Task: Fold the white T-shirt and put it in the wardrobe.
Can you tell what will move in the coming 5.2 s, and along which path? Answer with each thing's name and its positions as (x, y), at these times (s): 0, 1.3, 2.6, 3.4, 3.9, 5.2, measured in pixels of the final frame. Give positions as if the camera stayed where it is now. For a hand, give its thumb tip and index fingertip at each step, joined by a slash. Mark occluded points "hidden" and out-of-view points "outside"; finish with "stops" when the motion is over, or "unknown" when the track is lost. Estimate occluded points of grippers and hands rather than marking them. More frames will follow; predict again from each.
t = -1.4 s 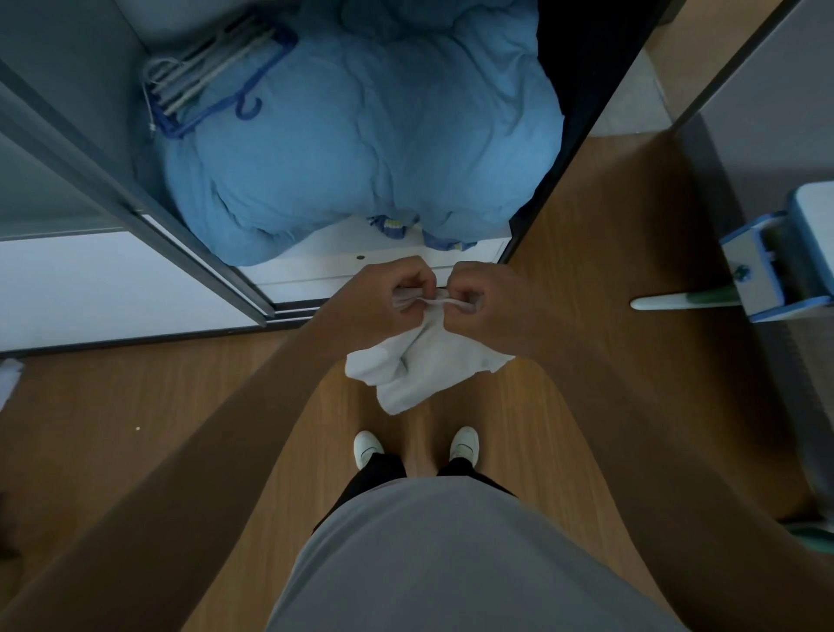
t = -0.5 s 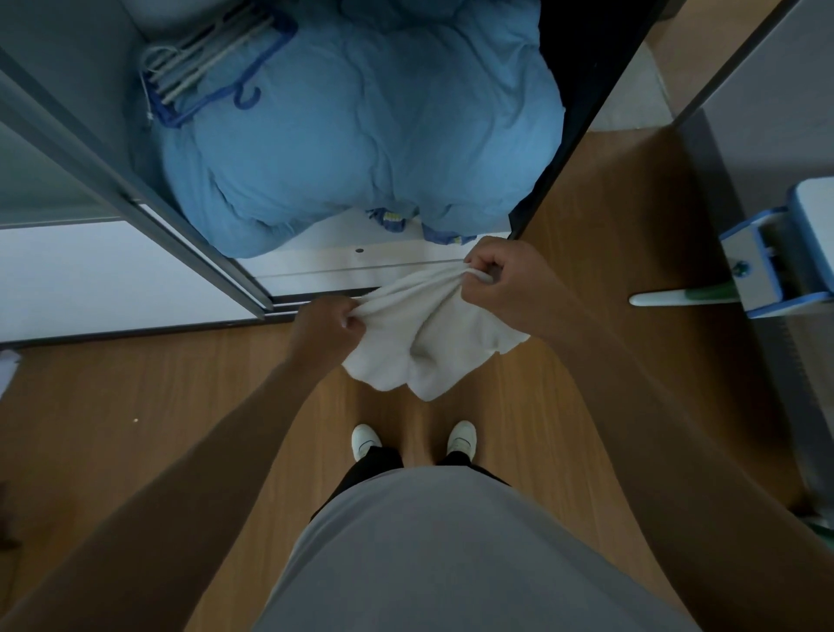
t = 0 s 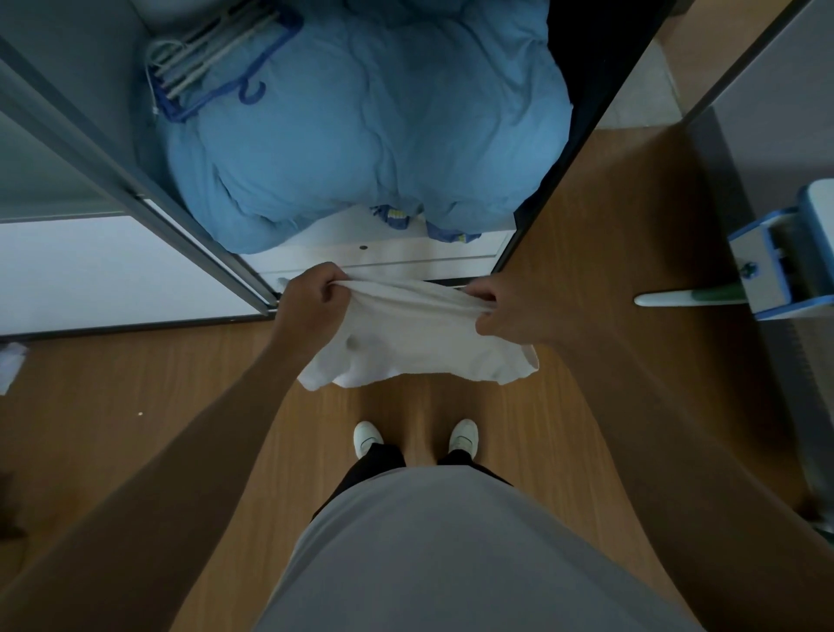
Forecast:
white T-shirt: (414, 334) (434, 360) (431, 328) (441, 301) (424, 323) (431, 320)
left hand: (335, 287)/(348, 291) (367, 260)/(379, 255) (392, 253)/(402, 265) (408, 252)/(412, 254) (410, 254)/(419, 270) (392, 286)/(390, 276)
right hand: (478, 326)/(456, 301) (453, 342)/(416, 328) (483, 279)/(475, 304) (502, 276)/(509, 254) (474, 289)/(474, 260) (488, 272)/(483, 271)

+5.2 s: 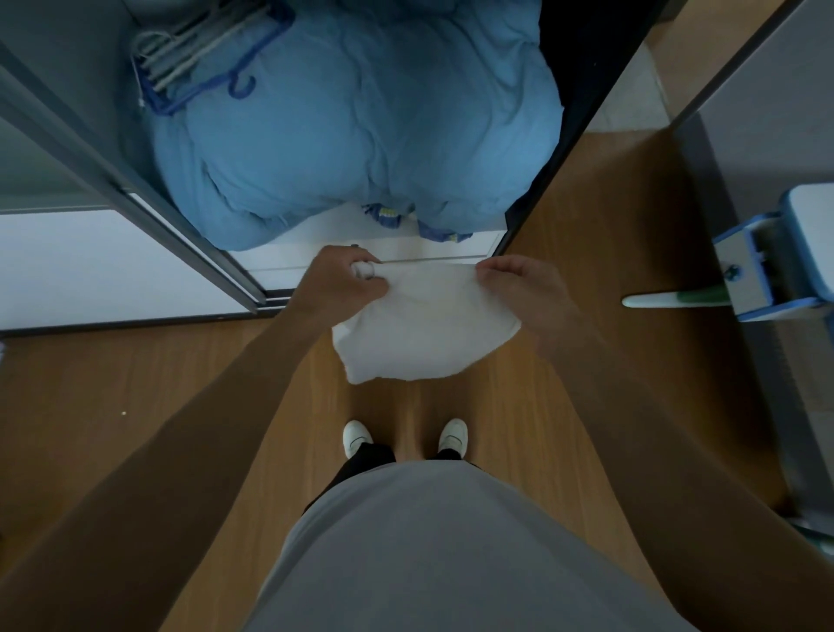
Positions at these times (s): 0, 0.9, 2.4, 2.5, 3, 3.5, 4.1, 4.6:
white T-shirt: (421, 318) (431, 310) (402, 327) (395, 332) (371, 292) (252, 26) outside outside
left hand: (382, 284)/(380, 274) (382, 284)/(389, 267) (344, 277)/(363, 274) (360, 280)/(359, 270) (312, 292)/(324, 264) outside/(120, 2) outside outside
right hand: (478, 271)/(473, 269) (475, 248)/(466, 248) (447, 336)/(452, 304) (448, 343)/(452, 305) (450, 275)/(440, 258) outside outside outside

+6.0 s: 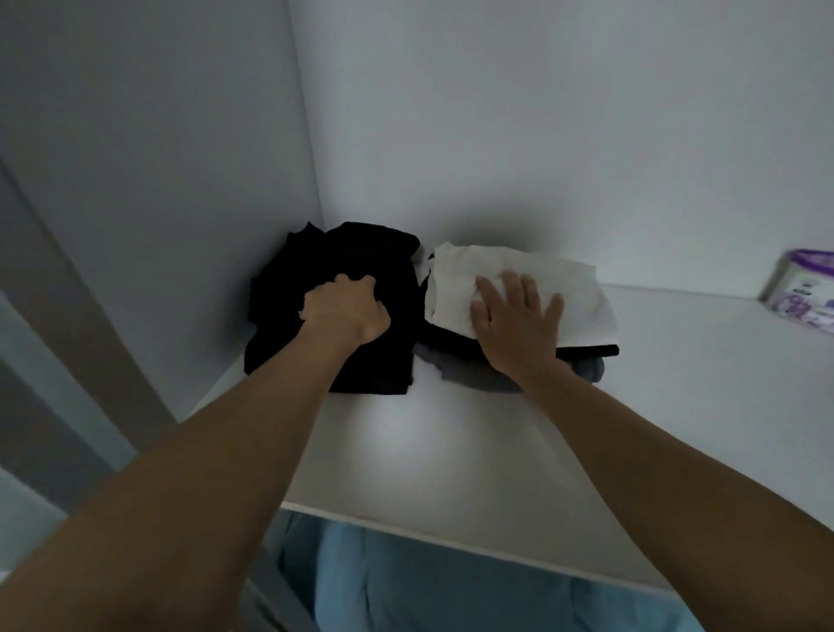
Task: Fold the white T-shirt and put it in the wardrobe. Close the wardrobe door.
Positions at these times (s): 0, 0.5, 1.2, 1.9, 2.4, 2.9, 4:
white T-shirt: (519, 292) (512, 264) (503, 294) (503, 294) hidden hidden hidden
pile of black clothes: (336, 302) (359, 275) (126, 466) (126, 466) hidden hidden hidden
stack of folded black and grey clothes: (502, 361) (501, 332) (527, 308) (527, 308) (527, 308) hidden hidden
sliding wardrobe door with frosted glass panel: outside outside outside (211, 376) (326, 412) (551, 439) (788, 467)
left hand: (379, 303)/(367, 285) (377, 297)/(373, 266) (182, 537)/(189, 513) (274, 549)/(256, 547) outside/(619, 601) outside outside
right hand: (479, 305)/(485, 280) (474, 274)/(478, 260) (209, 351)/(186, 371) (253, 365)/(252, 377) (726, 448)/(628, 519) outside outside

